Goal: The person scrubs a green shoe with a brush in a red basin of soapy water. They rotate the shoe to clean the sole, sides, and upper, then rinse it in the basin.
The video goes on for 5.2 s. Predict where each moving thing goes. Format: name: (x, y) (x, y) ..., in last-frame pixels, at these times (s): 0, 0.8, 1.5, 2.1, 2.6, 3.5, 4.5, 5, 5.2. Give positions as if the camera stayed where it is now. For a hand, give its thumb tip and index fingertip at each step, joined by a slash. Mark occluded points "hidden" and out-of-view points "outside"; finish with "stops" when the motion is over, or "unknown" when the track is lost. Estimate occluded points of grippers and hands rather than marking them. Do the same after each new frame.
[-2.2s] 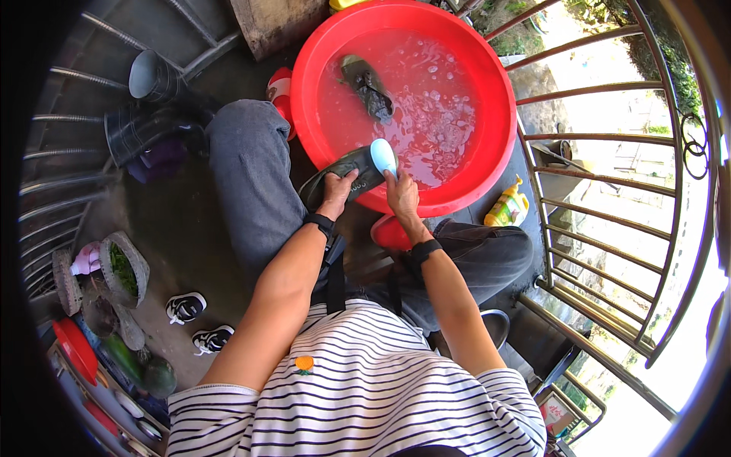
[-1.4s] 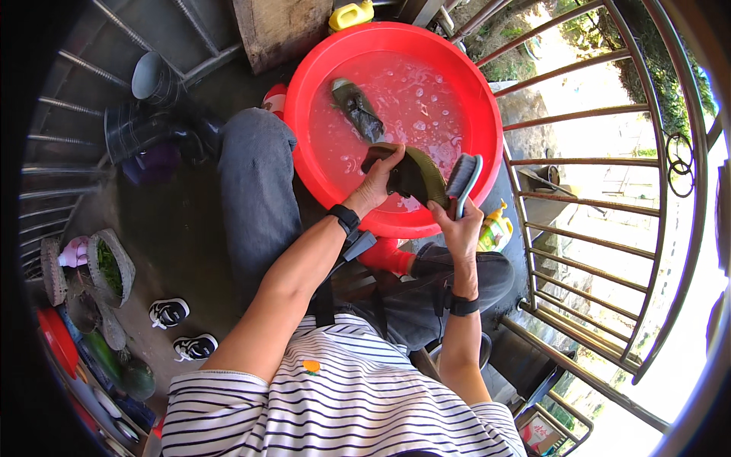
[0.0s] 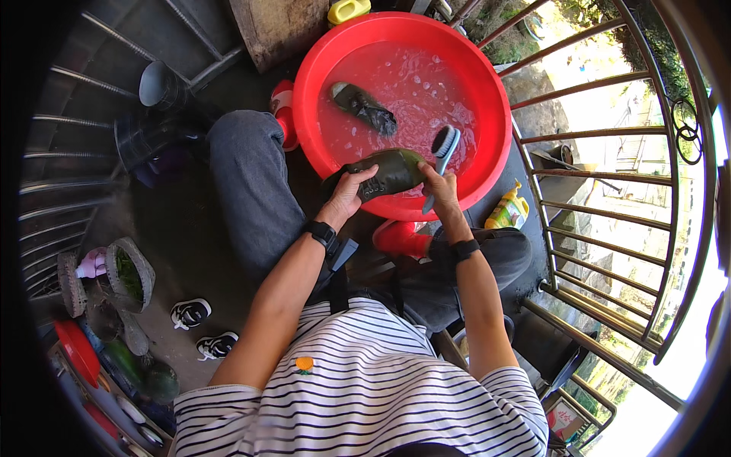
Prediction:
dark green canvas shoe: (377, 175) (360, 187) (359, 187) (356, 180) (354, 186) (358, 187) (353, 173) (335, 172) (333, 168)
light blue scrub brush: (443, 154) (402, 171) (383, 181) (391, 179) (364, 191) (421, 173) (370, 182) (357, 175) (363, 186)
left hand: (377, 167)/(380, 163) (365, 185)/(364, 180) (355, 171)/(363, 171) (343, 168)/(348, 169) (357, 186)/(354, 174) (362, 188)/(360, 176) (352, 172)/(359, 170) (347, 180)/(338, 171) (342, 175)/(335, 171)
right hand: (421, 163)/(421, 170) (401, 182)/(411, 185) (383, 194)/(388, 201) (391, 190)/(404, 192) (366, 206)/(376, 205) (416, 183)/(428, 190) (368, 193)/(373, 199) (355, 186)/(359, 193) (361, 199)/(367, 204)

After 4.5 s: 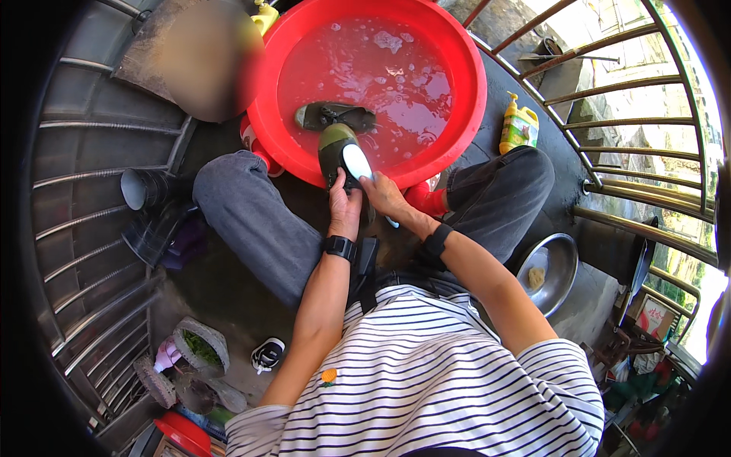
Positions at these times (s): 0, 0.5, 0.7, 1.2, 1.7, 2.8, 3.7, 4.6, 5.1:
dark green canvas shoe: (340, 166) (326, 173) (324, 170) (324, 172) (329, 170) stops
light blue scrub brush: (360, 167) (346, 166) (356, 173) (340, 160) (337, 155) (365, 180) (352, 159) (343, 146) (344, 151)
left hand: (338, 166)/(345, 161) (340, 175)/(329, 171) (335, 172)/(327, 172) (339, 175)/(333, 175) (342, 174)/(333, 172) (343, 172)/(335, 171) stops
right hand: (361, 178)/(372, 180) (348, 177)/(358, 181) (360, 186)/(369, 187) (347, 173)/(359, 172) (354, 175)/(364, 171) (368, 189)/(379, 184) (360, 172)/(372, 169) stops

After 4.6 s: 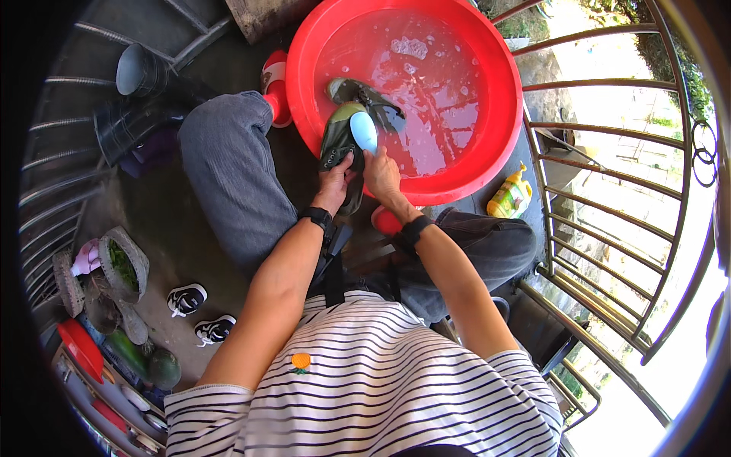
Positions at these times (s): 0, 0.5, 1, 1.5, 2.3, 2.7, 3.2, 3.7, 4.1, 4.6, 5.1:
light blue scrub brush: (365, 136) (362, 140) (368, 159) (374, 182) (371, 168) (370, 157) (372, 179) (371, 177) (370, 186) (390, 168) (364, 187)
right hand: (369, 161)/(381, 163) (366, 164)/(378, 168) (367, 173)/(379, 177) (371, 192)/(382, 195) (370, 184)/(382, 187) (367, 173)/(378, 176) (369, 186)/(380, 189) (370, 191)/(382, 195) (366, 194)/(377, 201) (393, 184)/(390, 195) (369, 209)/(372, 216)

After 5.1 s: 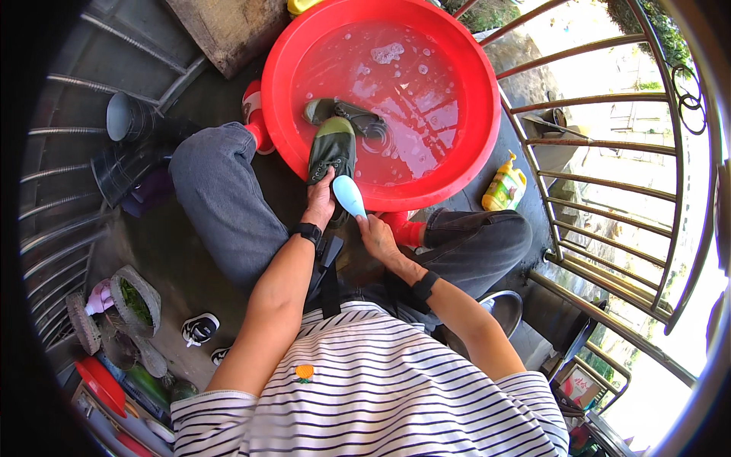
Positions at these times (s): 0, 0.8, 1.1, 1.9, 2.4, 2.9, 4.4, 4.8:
dark green canvas shoe: (332, 161) (331, 163) (331, 164) (333, 164) (332, 164) (333, 164) (347, 167) (340, 164)
light blue scrub brush: (352, 200) (348, 159) (349, 146) (353, 167) (348, 146) (349, 147) (404, 132) (394, 143)
left hand: (333, 167)/(331, 164) (335, 169)/(333, 165) (336, 169)/(335, 165) (337, 170)/(336, 166) (337, 170)/(336, 165) (337, 169)/(336, 164) (347, 166)/(349, 162) (332, 164)/(338, 164)
right hand: (359, 220)/(364, 227) (352, 178)/(358, 188) (354, 168)/(361, 179) (358, 181)/(363, 192) (354, 167)/(360, 176) (355, 165)/(359, 177) (396, 145)/(397, 159) (381, 159)/(388, 169)

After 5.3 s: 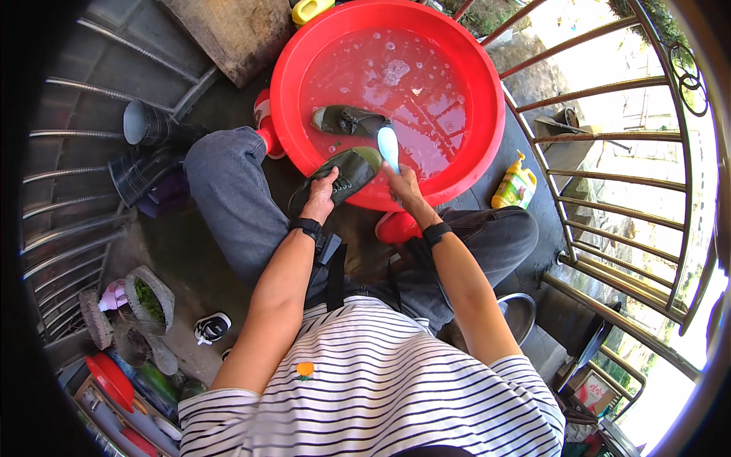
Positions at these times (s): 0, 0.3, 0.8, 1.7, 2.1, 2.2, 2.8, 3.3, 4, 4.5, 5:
light blue scrub brush: (389, 153) (372, 164) (344, 178) (380, 160) (379, 163) (401, 152) (377, 174) (378, 177) (365, 180) (357, 193) (369, 202)
left hand: (335, 166)/(333, 164) (343, 169)/(343, 163) (345, 180)/(346, 175) (348, 180)/(349, 173) (348, 180)/(350, 172) (350, 177)/(352, 169) (335, 168)/(320, 165) (327, 169)/(298, 179) (337, 176)/(322, 185) (338, 189)/(334, 190) (337, 187)/(331, 194)
right hand: (387, 164)/(388, 177) (384, 175)/(388, 184) (360, 187)/(370, 191) (379, 175)/(392, 181) (381, 178)/(394, 182) (402, 167)/(414, 174) (369, 190)/(374, 202) (369, 191)/(372, 203) (374, 196)/(382, 195) (366, 208)/(377, 207) (374, 210)/(389, 210)

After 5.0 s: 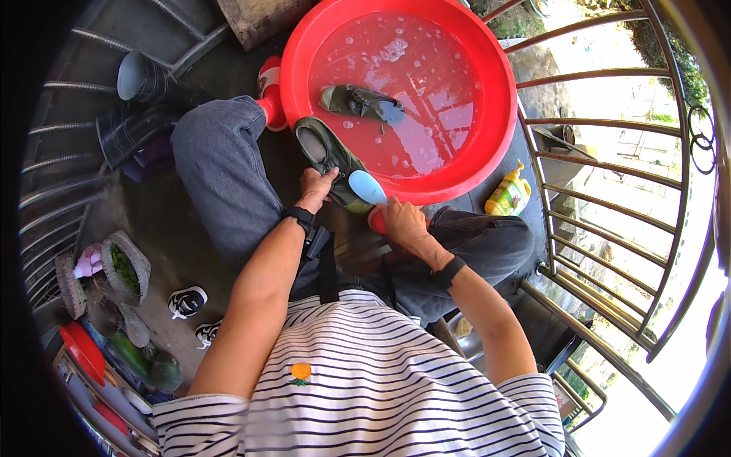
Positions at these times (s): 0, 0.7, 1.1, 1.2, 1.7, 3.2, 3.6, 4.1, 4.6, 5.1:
light blue scrub brush: (370, 191) (340, 152) (343, 149) (353, 164) (362, 173) (348, 163) (356, 170) (344, 156) (341, 150) (349, 157)
right hand: (374, 199)/(389, 202) (352, 172)/(365, 173) (350, 168)/(365, 168) (361, 179)/(377, 179) (369, 186)/(384, 188) (360, 183)/(369, 186) (366, 187)/(373, 191) (359, 176)/(367, 181) (355, 168)/(362, 175) (363, 178)/(371, 185)

